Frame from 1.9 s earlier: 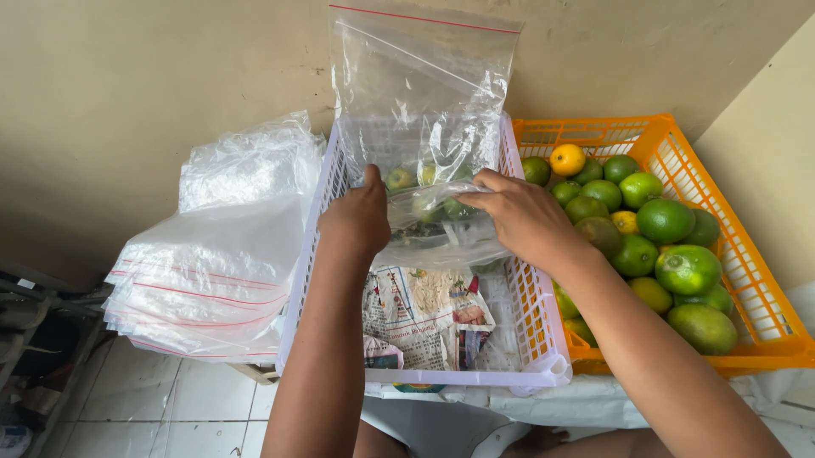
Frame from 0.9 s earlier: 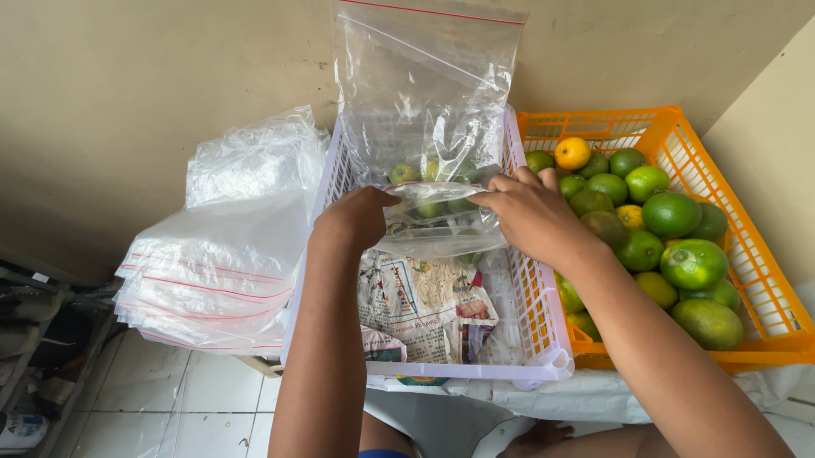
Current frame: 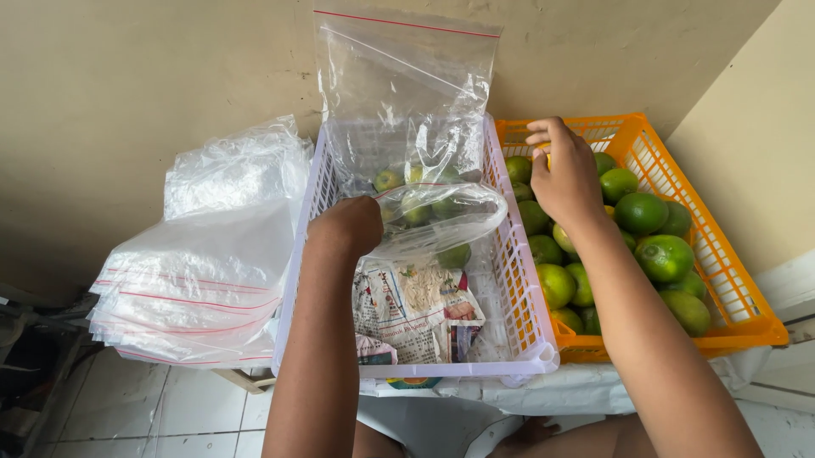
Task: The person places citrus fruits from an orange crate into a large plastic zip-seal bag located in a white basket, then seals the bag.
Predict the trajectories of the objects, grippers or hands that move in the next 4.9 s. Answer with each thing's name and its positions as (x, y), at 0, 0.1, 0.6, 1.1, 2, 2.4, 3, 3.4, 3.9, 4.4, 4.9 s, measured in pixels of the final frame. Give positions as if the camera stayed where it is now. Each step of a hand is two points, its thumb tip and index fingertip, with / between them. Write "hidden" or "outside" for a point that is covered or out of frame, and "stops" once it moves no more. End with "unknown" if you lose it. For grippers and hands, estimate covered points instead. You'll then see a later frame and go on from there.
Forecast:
green citrus fruit: (531, 218) (531, 218) (530, 212) (529, 195) (437, 245) (419, 243) (425, 251) stops
green citrus fruit: (563, 205) (563, 205) (563, 205) (563, 205) (563, 205) (563, 205) (556, 212) (552, 216) (495, 172) (423, 249) (394, 275)
left hand: (362, 231)/(368, 234) (362, 232)/(369, 234) (364, 233)/(368, 234) (371, 235)/(374, 231) (400, 231)/(420, 225) (397, 230)/(409, 227) (396, 230)/(394, 230) (397, 226)/(396, 228) (394, 229)/(399, 225) (395, 222)/(402, 223) (373, 222)/(373, 221)
right hand: (540, 153)/(530, 129) (543, 173)/(538, 140) (517, 214)/(520, 198) (534, 210)/(523, 179) (450, 261)/(422, 253) (444, 254)/(418, 258) (475, 183)/(458, 185) (549, 220)/(533, 202) (492, 188)/(490, 149) (432, 261)/(401, 246) (470, 225)/(463, 202)

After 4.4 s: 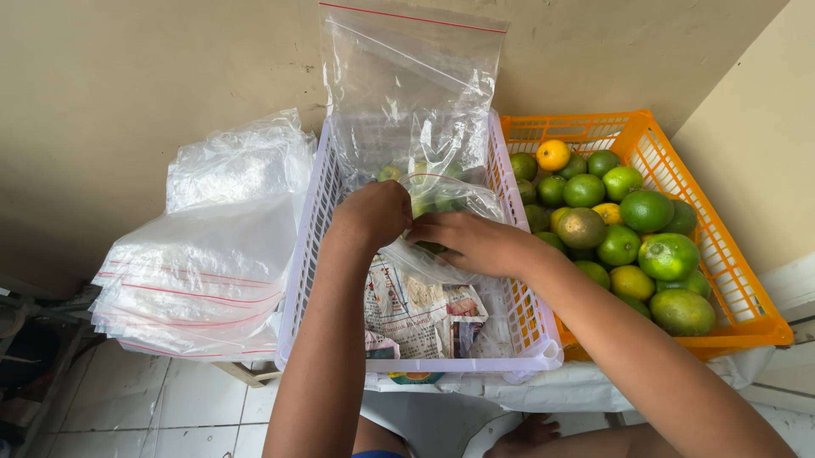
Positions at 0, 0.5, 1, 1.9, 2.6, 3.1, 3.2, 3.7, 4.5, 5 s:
clear zip-seal bag with red stripe: (446, 223) (432, 230) (440, 198) (440, 184) (441, 172) (445, 170) (445, 174) (447, 174) (411, 170) (406, 174)
green citrus fruit: (430, 243) (400, 268) (411, 248) (406, 245) (406, 243) (410, 252) (413, 253) (412, 249) hidden hidden
left hand: (400, 217)/(407, 219) (378, 217)/(377, 216) (357, 169)/(379, 156) (330, 115)/(280, 80) (328, 84)/(326, 94) (310, 92)/(312, 101) (312, 91)/(313, 99) (307, 88)/(310, 100) (484, 163)/(471, 165) (477, 166)/(473, 164)
right hand: (437, 256)/(406, 241) (475, 221)/(469, 197) (505, 168)/(518, 132) (576, 115)/(582, 118) (598, 102)/(621, 97) (608, 113)/(638, 72) (592, 113)/(592, 106) (637, 115)/(633, 117) (496, 158)/(498, 159) (491, 163)/(492, 163)

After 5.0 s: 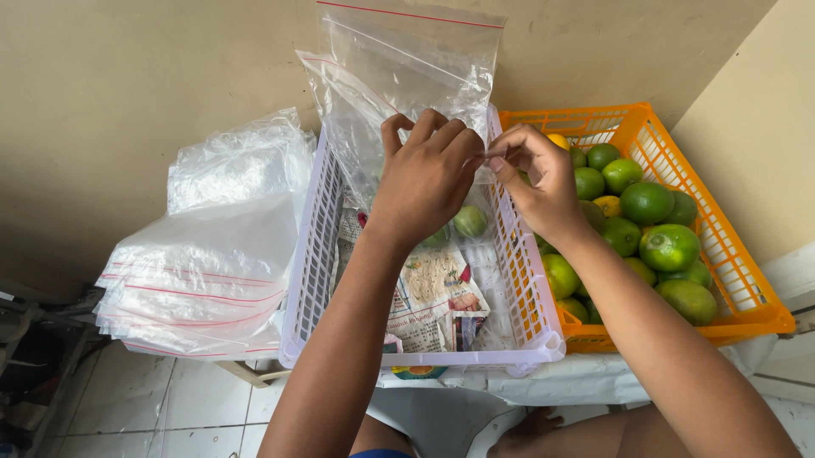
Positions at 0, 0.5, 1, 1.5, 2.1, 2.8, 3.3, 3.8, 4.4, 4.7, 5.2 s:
clear zip-seal bag with red stripe: (405, 168) (410, 166) (411, 166) (411, 166) (408, 166) (386, 159) (398, 164) (403, 167) (409, 167) stops
left hand: (477, 159)/(473, 157) (476, 165)/(476, 164) (570, 238)/(582, 220) (533, 215)/(540, 199) (507, 226)/(512, 204) (511, 133)/(512, 109) (478, 164)/(464, 163) (469, 155)/(465, 156) (467, 167)/(467, 166) (467, 168)/(468, 169) (472, 166)/(475, 158)
right hand: (490, 155)/(492, 156) (485, 161)/(489, 162) (480, 169)/(486, 174) (490, 163)/(492, 167) (480, 168)/(478, 170) (479, 187)/(491, 181) (487, 169)/(486, 172) (492, 156)/(492, 164) (483, 162)/(489, 167) (481, 167)/(483, 164) (487, 161)/(491, 167)

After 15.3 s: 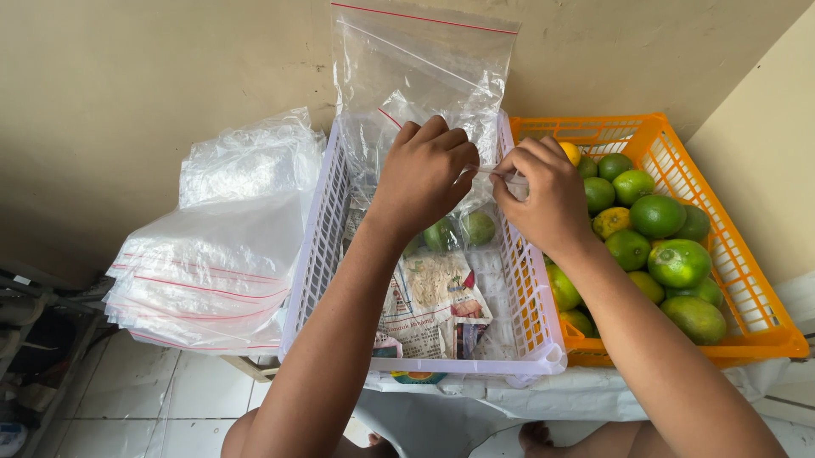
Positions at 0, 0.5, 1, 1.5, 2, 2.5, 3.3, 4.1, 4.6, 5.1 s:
clear zip-seal bag with red stripe: (438, 182) (441, 185) (444, 184) (444, 184) (449, 184) (451, 187) (454, 187) stops

